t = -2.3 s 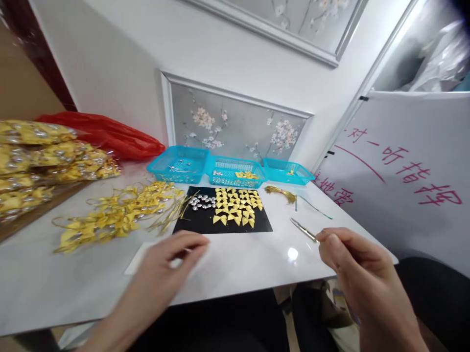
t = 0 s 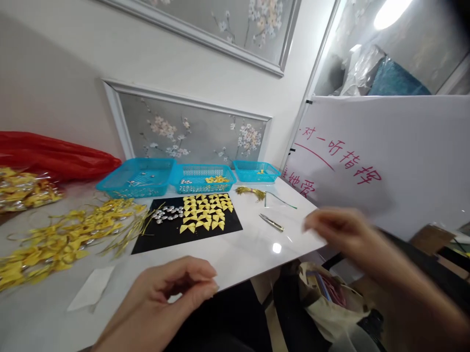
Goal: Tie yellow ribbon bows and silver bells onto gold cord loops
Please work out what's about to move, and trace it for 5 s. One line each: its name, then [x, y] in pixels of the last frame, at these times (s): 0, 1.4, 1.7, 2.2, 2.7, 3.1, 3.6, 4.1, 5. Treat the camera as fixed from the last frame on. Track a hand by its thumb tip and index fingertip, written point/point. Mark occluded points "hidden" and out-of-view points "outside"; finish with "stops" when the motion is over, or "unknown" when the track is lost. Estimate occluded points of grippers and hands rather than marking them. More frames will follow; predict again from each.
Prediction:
short thin gold cord: hidden [176, 288] [176, 287] [171, 293] [173, 288] [184, 261] stops
left hand: [214, 281]/[209, 289] [174, 284]/[174, 302] [168, 283]/[176, 297] [167, 292]/[172, 304] [168, 285]/[173, 291] [184, 260]/[188, 266] [184, 260]/[189, 260] [183, 258]/[187, 268] [185, 260]/[187, 270]
right hand: [284, 236]/[289, 248] [182, 296]/[173, 297] [189, 284]/[172, 300] [184, 285]/[171, 302] [188, 281]/[175, 296] [195, 258]/[185, 272] [198, 255]/[189, 270] [198, 257]/[191, 271] [195, 258]/[188, 274]

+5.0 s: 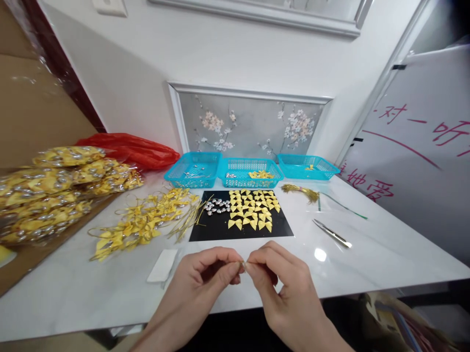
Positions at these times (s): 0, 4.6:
short thin gold cord: [245, 265] [262, 223]
left hand: [242, 261]/[245, 273] [256, 217]/[254, 224]
right hand: [254, 262]/[249, 280] [272, 248]/[267, 260]

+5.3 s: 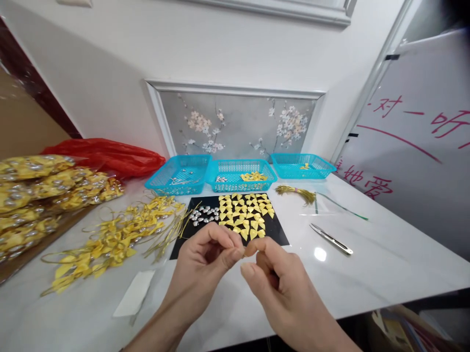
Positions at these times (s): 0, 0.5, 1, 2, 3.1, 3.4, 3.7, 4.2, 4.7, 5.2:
left hand: [244, 247]/[232, 254] [238, 239]/[227, 247] [254, 257]/[232, 256] [256, 262]/[235, 253] [256, 260]/[235, 253] [256, 259]/[236, 253] [257, 262]/[236, 253] [257, 263]/[238, 253] [255, 261]/[237, 254] [253, 258]/[236, 257]
right hand: [244, 265]/[243, 267] [257, 249]/[254, 265] [251, 247]/[249, 266] [247, 243]/[248, 259] stops

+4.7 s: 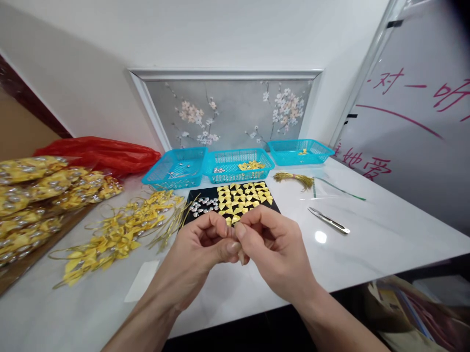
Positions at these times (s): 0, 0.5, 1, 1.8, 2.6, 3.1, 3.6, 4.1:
left hand: [247, 243]/[230, 239] [244, 241]/[229, 241] [247, 242]/[231, 238] [247, 242]/[231, 239] [245, 244]/[229, 240] [246, 246]/[228, 241] [231, 230]/[230, 237] [236, 243]/[230, 234]
right hand: [238, 228]/[241, 240] [237, 229]/[242, 241] [237, 230]/[242, 243] [236, 231]/[240, 242] [234, 230]/[235, 239] [236, 223]/[238, 233] [231, 237]/[236, 250] [238, 235]/[242, 251]

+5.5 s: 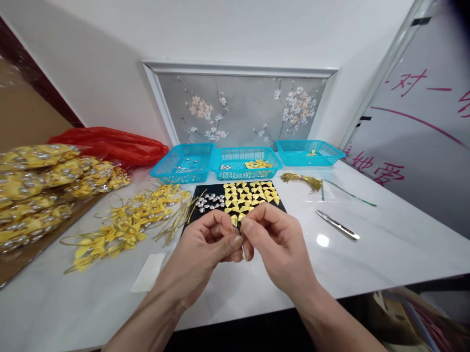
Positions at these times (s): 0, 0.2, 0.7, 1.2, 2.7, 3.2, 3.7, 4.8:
short thin gold cord: [239, 230] [239, 230] [238, 230] [238, 230] [235, 229] [237, 229] [237, 238] [241, 244]
left hand: [248, 235]/[236, 240] [248, 235]/[235, 239] [248, 237]/[233, 238] [251, 239]/[235, 236] [248, 231]/[228, 227] [250, 236]/[231, 229] [245, 241]/[229, 238] [253, 257]/[238, 247]

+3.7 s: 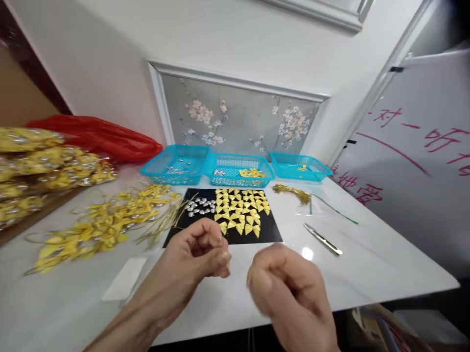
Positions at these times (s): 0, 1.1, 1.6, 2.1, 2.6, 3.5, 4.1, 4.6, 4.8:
left hand: [236, 251]/[219, 247] [243, 268]/[228, 256] [242, 267]/[224, 256] [241, 266]/[225, 257] [241, 273]/[222, 258] [236, 268]/[221, 257] [239, 271]/[221, 259] [226, 247]/[220, 255] [230, 245]/[223, 259]
right hand: [253, 271]/[244, 285] [241, 254]/[240, 271] [239, 254]/[238, 271] [237, 251]/[237, 267] [235, 250]/[233, 266] [234, 250]/[232, 263] [233, 248]/[233, 262] [235, 244]/[235, 259] [233, 239]/[236, 253]

